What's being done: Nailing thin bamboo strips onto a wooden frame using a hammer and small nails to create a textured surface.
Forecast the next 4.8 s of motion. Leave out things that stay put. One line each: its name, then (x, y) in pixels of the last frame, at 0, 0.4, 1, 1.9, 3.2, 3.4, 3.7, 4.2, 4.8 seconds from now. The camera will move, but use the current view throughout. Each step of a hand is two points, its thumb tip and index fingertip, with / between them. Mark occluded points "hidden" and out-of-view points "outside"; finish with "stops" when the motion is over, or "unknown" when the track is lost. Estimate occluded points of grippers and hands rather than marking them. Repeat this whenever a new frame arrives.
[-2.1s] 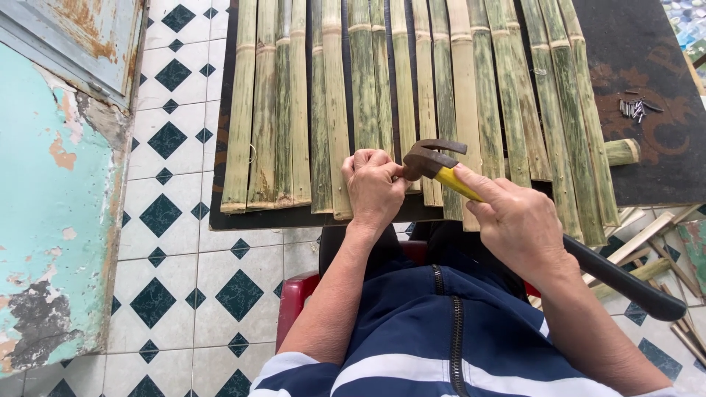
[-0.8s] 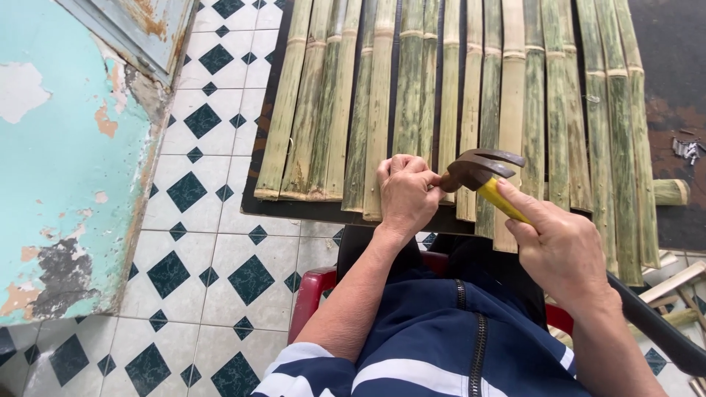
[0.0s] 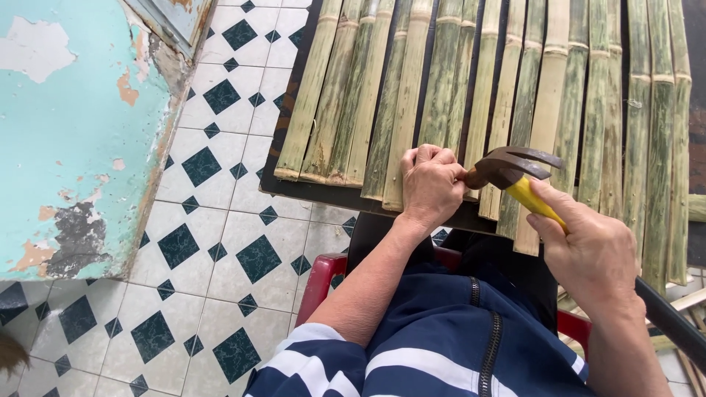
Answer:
claw hammer with yellow and black handle: (534, 200) (548, 200) (547, 200) (537, 204) (556, 194) (548, 196) (537, 195) stops
left hand: (467, 179)/(466, 183) (473, 181)/(470, 188) (470, 181)/(467, 190) (327, 119)/(319, 115) (472, 185)/(466, 177) (472, 181)/(466, 179) (475, 176)/(469, 179) (475, 176)/(470, 178) (467, 182)/(464, 178)
right hand: (534, 217)/(539, 181) (545, 214)/(557, 178) (544, 214)/(555, 180) (537, 221)/(542, 183) (551, 207)/(561, 169) (547, 208)/(552, 175) (538, 209)/(540, 175) stops

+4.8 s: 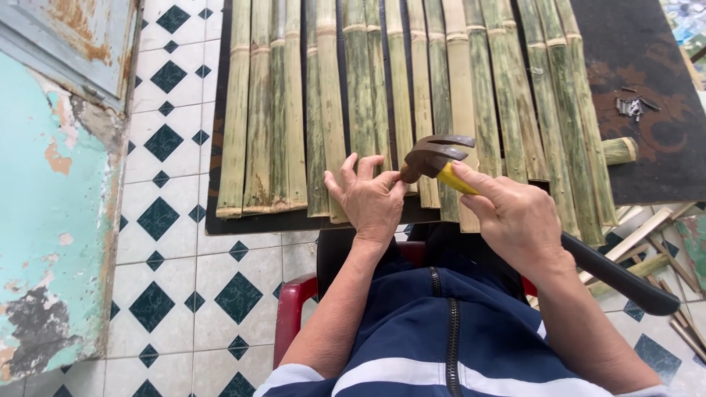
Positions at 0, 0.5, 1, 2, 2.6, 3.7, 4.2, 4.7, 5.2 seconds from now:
claw hammer with yellow and black handle: (460, 182) (461, 182) (460, 182) (467, 182) (465, 181) (464, 182) (474, 179) (467, 176) (468, 177)

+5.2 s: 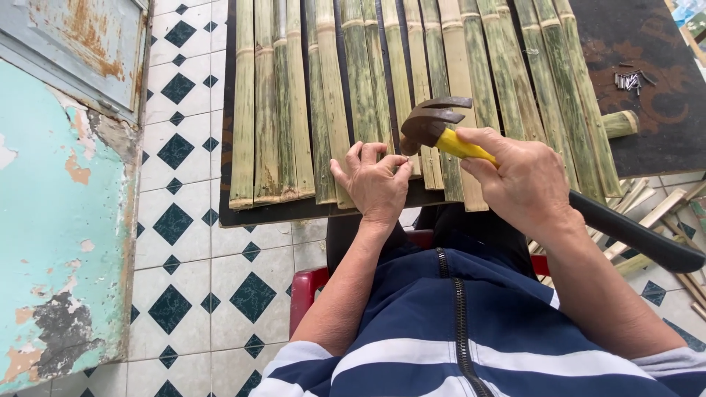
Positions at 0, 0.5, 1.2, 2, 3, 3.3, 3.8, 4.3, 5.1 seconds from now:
claw hammer with yellow and black handle: (468, 149) (458, 152) (462, 147) (462, 147) (464, 142) (460, 143) (462, 141) (461, 143) (465, 134)
right hand: (469, 163)/(458, 136) (460, 163)/(452, 142) (466, 157)/(452, 134) (466, 158)/(462, 140) (453, 147)/(461, 139) (451, 150)/(456, 139) (452, 148)/(457, 136) (450, 149)/(453, 138) (454, 142)/(466, 134)

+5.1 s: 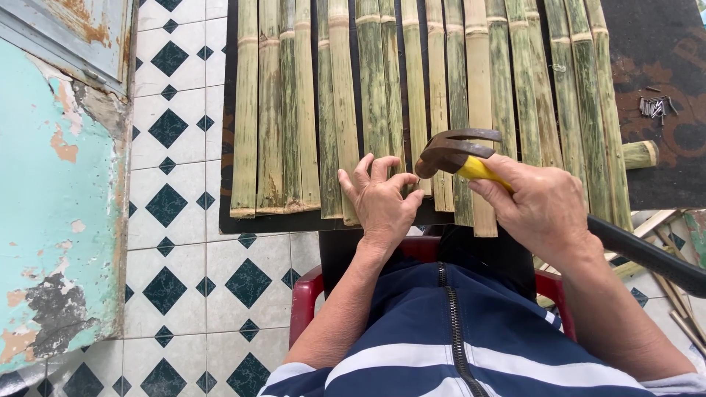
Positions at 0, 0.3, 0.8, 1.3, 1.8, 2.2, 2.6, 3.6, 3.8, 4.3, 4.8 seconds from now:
right hand: (474, 182)/(487, 172) (473, 181)/(476, 165) (472, 171)/(476, 161) (471, 171)/(474, 159) (470, 178)/(473, 160) (469, 181)/(473, 164) (475, 180)/(477, 163) (479, 178)/(479, 155) (472, 180)/(473, 160) stops

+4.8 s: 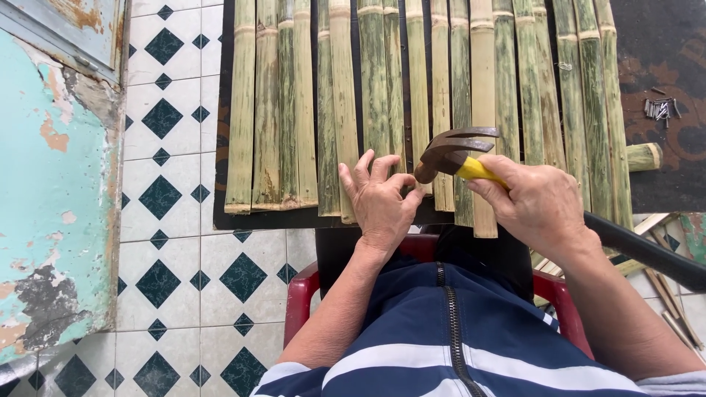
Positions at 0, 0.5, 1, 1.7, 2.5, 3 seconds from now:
left hand: (422, 184)/(414, 188) (425, 186)/(413, 185) (423, 184)/(413, 185) (426, 190)/(421, 161) stops

